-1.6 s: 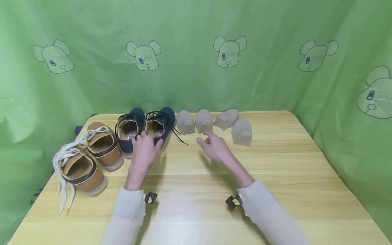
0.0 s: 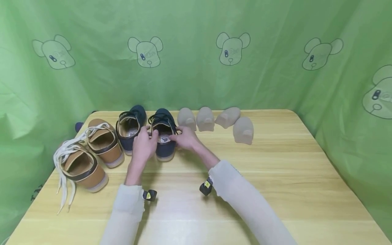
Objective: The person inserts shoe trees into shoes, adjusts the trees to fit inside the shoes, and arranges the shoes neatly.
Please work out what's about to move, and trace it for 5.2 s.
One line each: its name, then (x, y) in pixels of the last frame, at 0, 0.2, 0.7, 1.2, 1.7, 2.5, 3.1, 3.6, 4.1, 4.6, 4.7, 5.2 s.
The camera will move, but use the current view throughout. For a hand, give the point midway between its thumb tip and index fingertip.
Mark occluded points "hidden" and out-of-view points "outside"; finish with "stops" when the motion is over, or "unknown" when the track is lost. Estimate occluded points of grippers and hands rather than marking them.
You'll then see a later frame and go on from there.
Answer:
navy lace-up shoe: (164, 133) (163, 133) (166, 138) (172, 143) (176, 147) (190, 150) (202, 156) stops
left hand: (163, 127) (163, 129) (165, 133) (170, 137) (175, 141) (191, 145) (202, 148) (203, 150) stops
right hand: (182, 133) (183, 133) (186, 136) (192, 143) (197, 147) (212, 150) (224, 154) (224, 156) stops

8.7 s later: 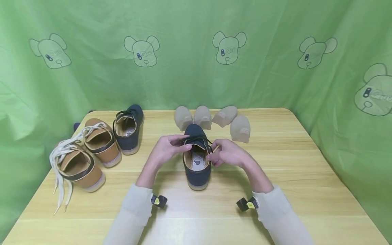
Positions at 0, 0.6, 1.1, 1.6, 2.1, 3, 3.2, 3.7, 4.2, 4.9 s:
right hand: (218, 155) (219, 155) (231, 125) (247, 118) (256, 121) (254, 128) (253, 129) (254, 131) (255, 131) (259, 130)

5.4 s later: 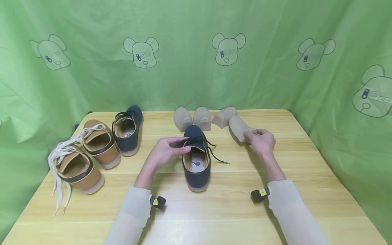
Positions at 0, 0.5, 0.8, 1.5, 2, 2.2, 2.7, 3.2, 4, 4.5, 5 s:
beige shoe tree insert: (241, 129) (238, 128) (237, 127) (232, 126) (228, 125) (226, 126) (221, 128) (217, 129) (216, 131) (215, 135) (214, 142)
right hand: (259, 130) (257, 129) (255, 128) (252, 125) (249, 124) (247, 124) (244, 126) (239, 127) (239, 126) (238, 130) (237, 135)

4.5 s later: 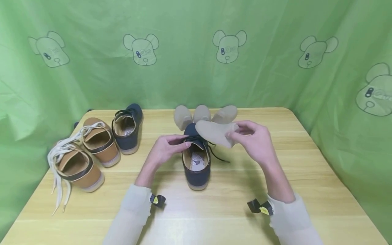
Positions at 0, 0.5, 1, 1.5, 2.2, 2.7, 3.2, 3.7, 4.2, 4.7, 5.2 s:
beige shoe tree insert: (215, 133) (214, 141) (212, 152) (209, 157) (204, 157) (201, 157) (198, 158) stops
right hand: (239, 129) (238, 133) (234, 142) (228, 146) (220, 149) (214, 151) (208, 153) (210, 156) stops

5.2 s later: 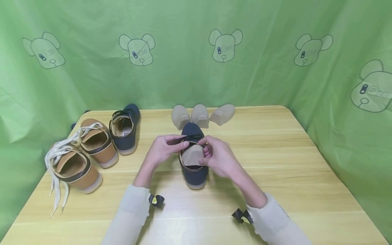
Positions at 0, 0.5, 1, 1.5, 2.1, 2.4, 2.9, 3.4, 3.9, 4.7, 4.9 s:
right hand: (208, 153) (210, 152) (209, 152) (210, 151) (212, 147) (213, 145) (212, 146) (212, 145) stops

